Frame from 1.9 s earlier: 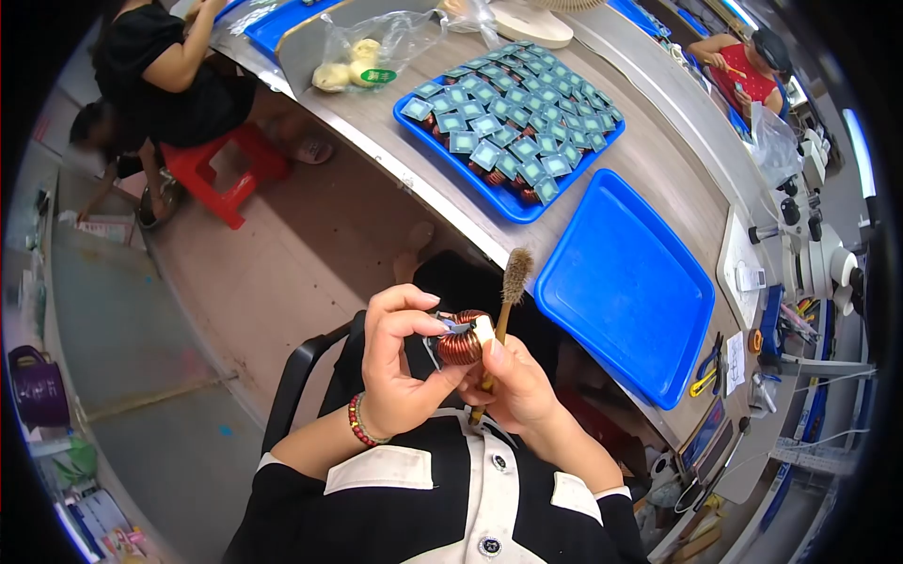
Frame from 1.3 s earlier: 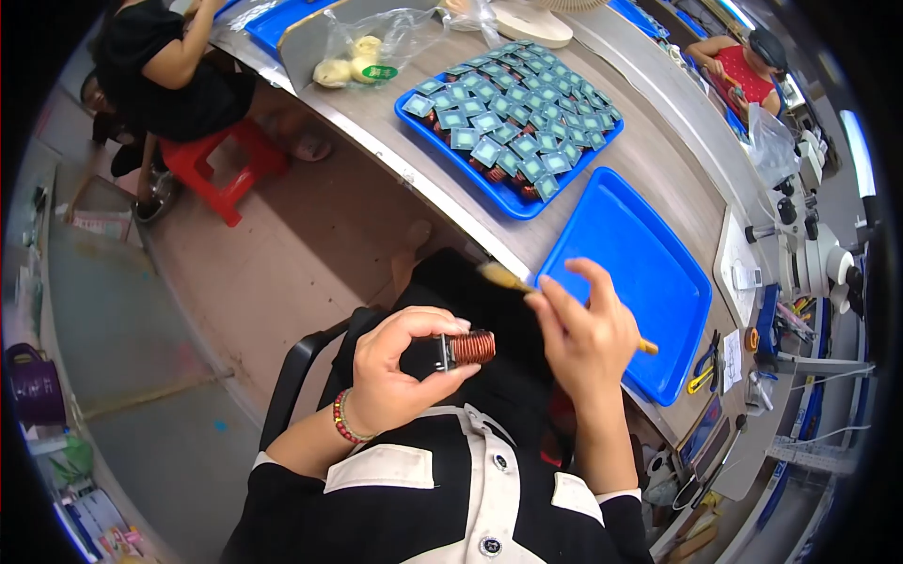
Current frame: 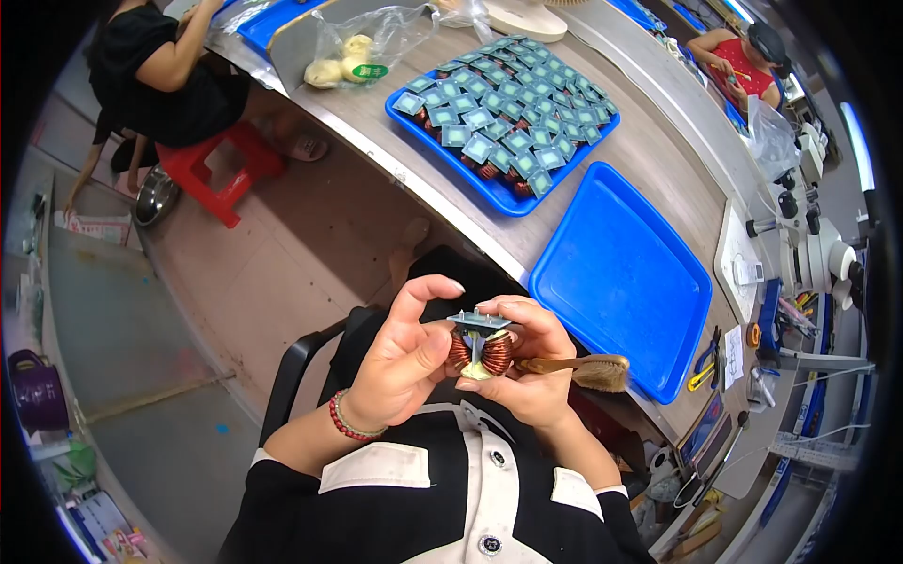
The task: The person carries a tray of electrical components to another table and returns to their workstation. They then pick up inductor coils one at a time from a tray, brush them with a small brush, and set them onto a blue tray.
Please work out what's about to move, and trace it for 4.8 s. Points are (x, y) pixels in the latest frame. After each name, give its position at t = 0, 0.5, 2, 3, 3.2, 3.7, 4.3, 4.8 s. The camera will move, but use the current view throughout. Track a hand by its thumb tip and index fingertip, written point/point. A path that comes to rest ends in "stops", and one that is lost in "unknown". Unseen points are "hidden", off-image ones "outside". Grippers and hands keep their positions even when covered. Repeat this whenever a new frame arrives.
small wooden brush: (560, 365) (565, 389) (555, 367) (548, 371) (548, 367) (552, 376) (546, 379) (551, 343)
copper inductor coil with green base: (480, 347) (484, 351) (478, 349) (467, 344) (467, 344) (478, 350) (471, 342) (524, 350)
left hand: (439, 337)/(459, 289) (486, 394)/(471, 312) (434, 355)/(458, 305) (421, 328)/(461, 280) (425, 327)/(463, 280) (435, 335)/(456, 298) (429, 323)/(468, 284) (498, 349)/(512, 304)
right hand: (460, 387)/(497, 311) (467, 383)/(505, 326) (467, 380)/(497, 313) (456, 376)/(494, 295) (457, 383)/(483, 300) (458, 385)/(492, 312) (462, 373)/(491, 311) (519, 361)/(518, 321)

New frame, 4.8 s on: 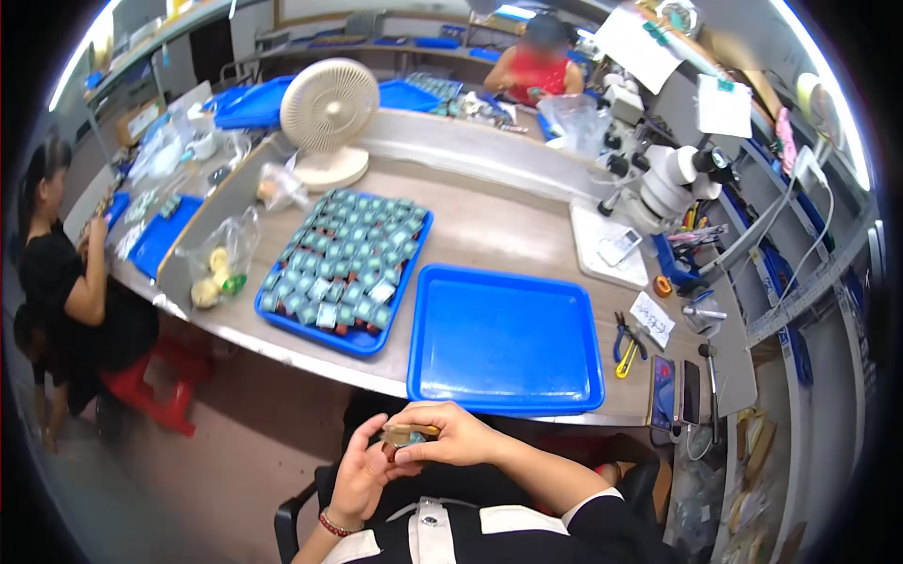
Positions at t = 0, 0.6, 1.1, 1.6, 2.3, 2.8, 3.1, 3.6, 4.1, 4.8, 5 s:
small wooden brush: (420, 431) (432, 261) (484, 295) (560, 419) (468, 425) (436, 435) (449, 474) (443, 486) (450, 478) stops
copper inductor coil with green base: (405, 446) (427, 334) (439, 274) stops
copper inductor coil with green base: hidden hidden hidden hidden (372, 452) (375, 470) (373, 468) (379, 463) stops
left hand: (382, 453)/(385, 418) (365, 469)/(369, 457) (376, 438)/(370, 414) (371, 324)/(383, 308) (385, 464)/(376, 435) (404, 471)/(361, 412) (396, 481)/(388, 414) (391, 477)/(355, 411) (386, 475)/(349, 416) (355, 469)/(368, 421) (353, 466)/(367, 422)
right hand: (403, 455)/(389, 429) (431, 283)/(437, 260) (470, 312)/(479, 308) (541, 409)/(558, 424) (463, 437)/(456, 414) (436, 438)/(425, 425) (405, 494)/(403, 436) (393, 486)/(383, 451) (394, 487)/(390, 444) (395, 482)/(401, 423) (396, 484)/(392, 427)

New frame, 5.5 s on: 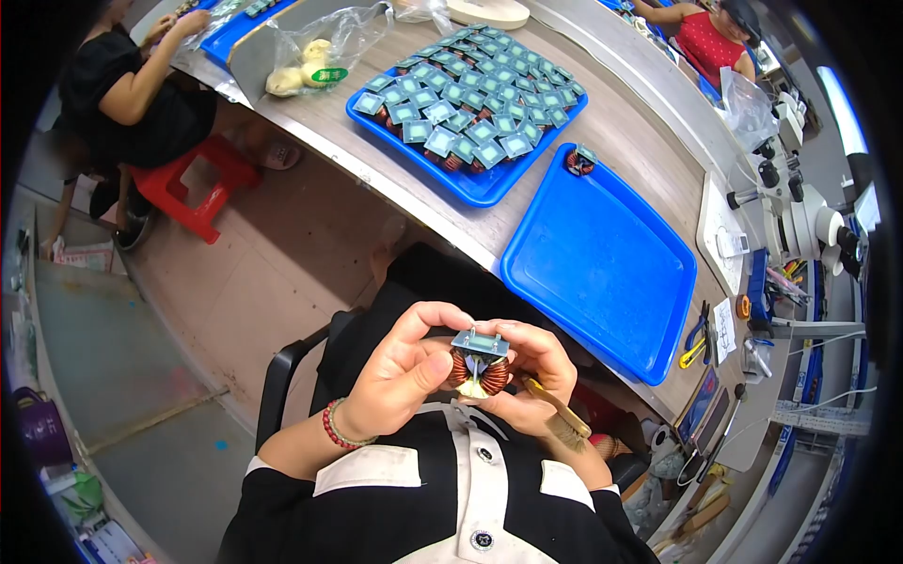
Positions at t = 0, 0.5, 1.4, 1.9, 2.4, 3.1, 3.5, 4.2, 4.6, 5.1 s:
small wooden brush: (553, 405) (525, 422) (456, 350) (416, 389) (407, 396) (452, 482) (459, 426) (420, 375) (428, 362) (486, 339)
copper inductor coil with green base: (480, 364) (463, 357) (395, 354) (319, 384) (356, 400) (389, 465) (382, 428) (368, 344) (362, 354) (336, 365)
left hand: (441, 358)/(466, 315) (461, 384)/(473, 312) (365, 349)/(391, 325) (297, 388)/(314, 363) (323, 397)/(337, 373) (348, 471)/(373, 435) (337, 421)/(375, 378) (342, 343)/(364, 317) (335, 349)/(357, 326) (319, 363)/(336, 340)
right hand: (467, 396)/(494, 330) (459, 388)/(488, 343) (444, 370)/(456, 319) (417, 396)/(406, 389) (418, 397)/(409, 391) (472, 463)/(467, 474) (471, 416)/(473, 411) (442, 365)/(433, 351) (443, 356)/(437, 340) (485, 347)/(482, 331)

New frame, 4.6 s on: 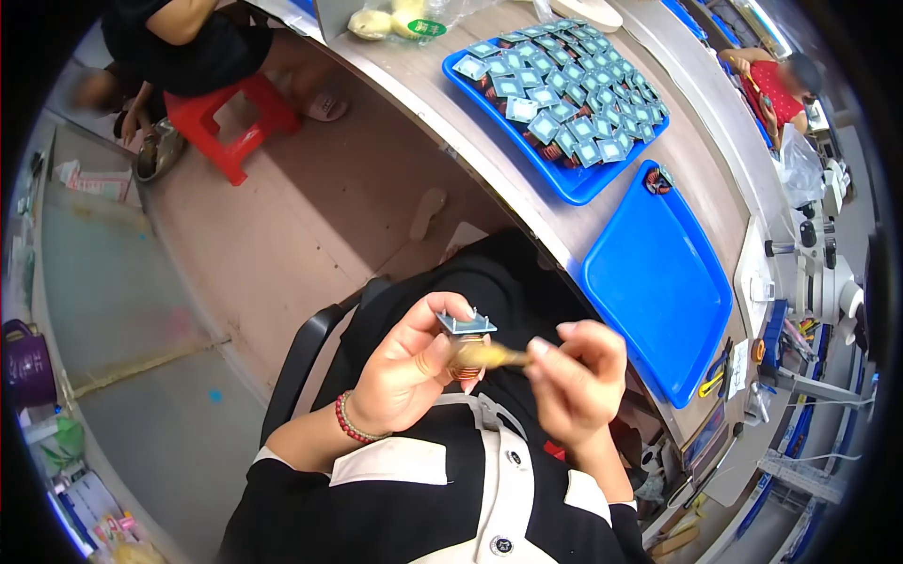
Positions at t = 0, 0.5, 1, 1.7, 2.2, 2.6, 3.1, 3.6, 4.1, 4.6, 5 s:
small wooden brush: (525, 360) (573, 342) (578, 358) (580, 298) (588, 287) (557, 284) (501, 330) (510, 341) (579, 291) (574, 280) (584, 325)
copper inductor coil with green base: (466, 344) (439, 355) (454, 323) (463, 318) (464, 309) (460, 307) (446, 296) (460, 304) (467, 319) (466, 322) (457, 326)
left hand: (436, 334)/(463, 310) (418, 350)/(441, 325) (432, 322)/(461, 286) (425, 292)/(473, 273) (422, 282)/(469, 265) (417, 283)/(464, 265) (404, 277)/(446, 253) (420, 284)/(459, 261) (429, 295)/(477, 273) (422, 301)/(475, 270) (416, 297)/(466, 268)
right hand: (536, 355)/(545, 339) (568, 349)/(575, 334) (575, 362)/(584, 349) (573, 315)/(584, 300) (578, 299)/(589, 284) (550, 303)/(556, 287) (515, 340)/(518, 324) (514, 342)/(520, 323) (570, 305)/(580, 290) (573, 299)/(579, 288) (568, 331)/(574, 322)

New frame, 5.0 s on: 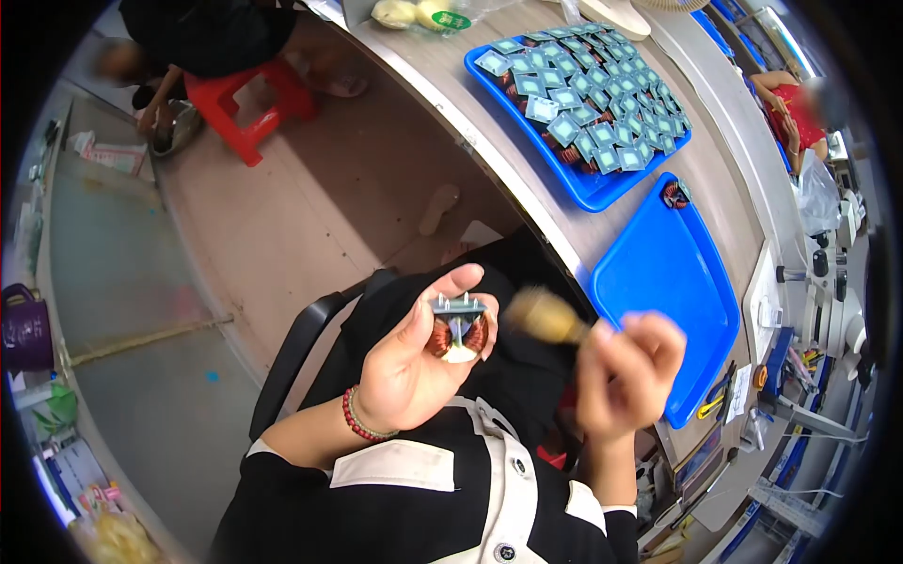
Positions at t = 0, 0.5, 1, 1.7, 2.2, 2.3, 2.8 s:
small wooden brush: (590, 337) (528, 358) (728, 545) (693, 433) (621, 307) (585, 339) (558, 337)
copper inductor coil with green base: (457, 327) (469, 332) (470, 331) (470, 329) (473, 325) (475, 317) (481, 324)
right hand: (572, 342)/(580, 334) (559, 351)/(566, 342) outside (660, 410)/(643, 391) (606, 311)/(622, 292) (571, 343)/(589, 321) (552, 339)/(565, 319)

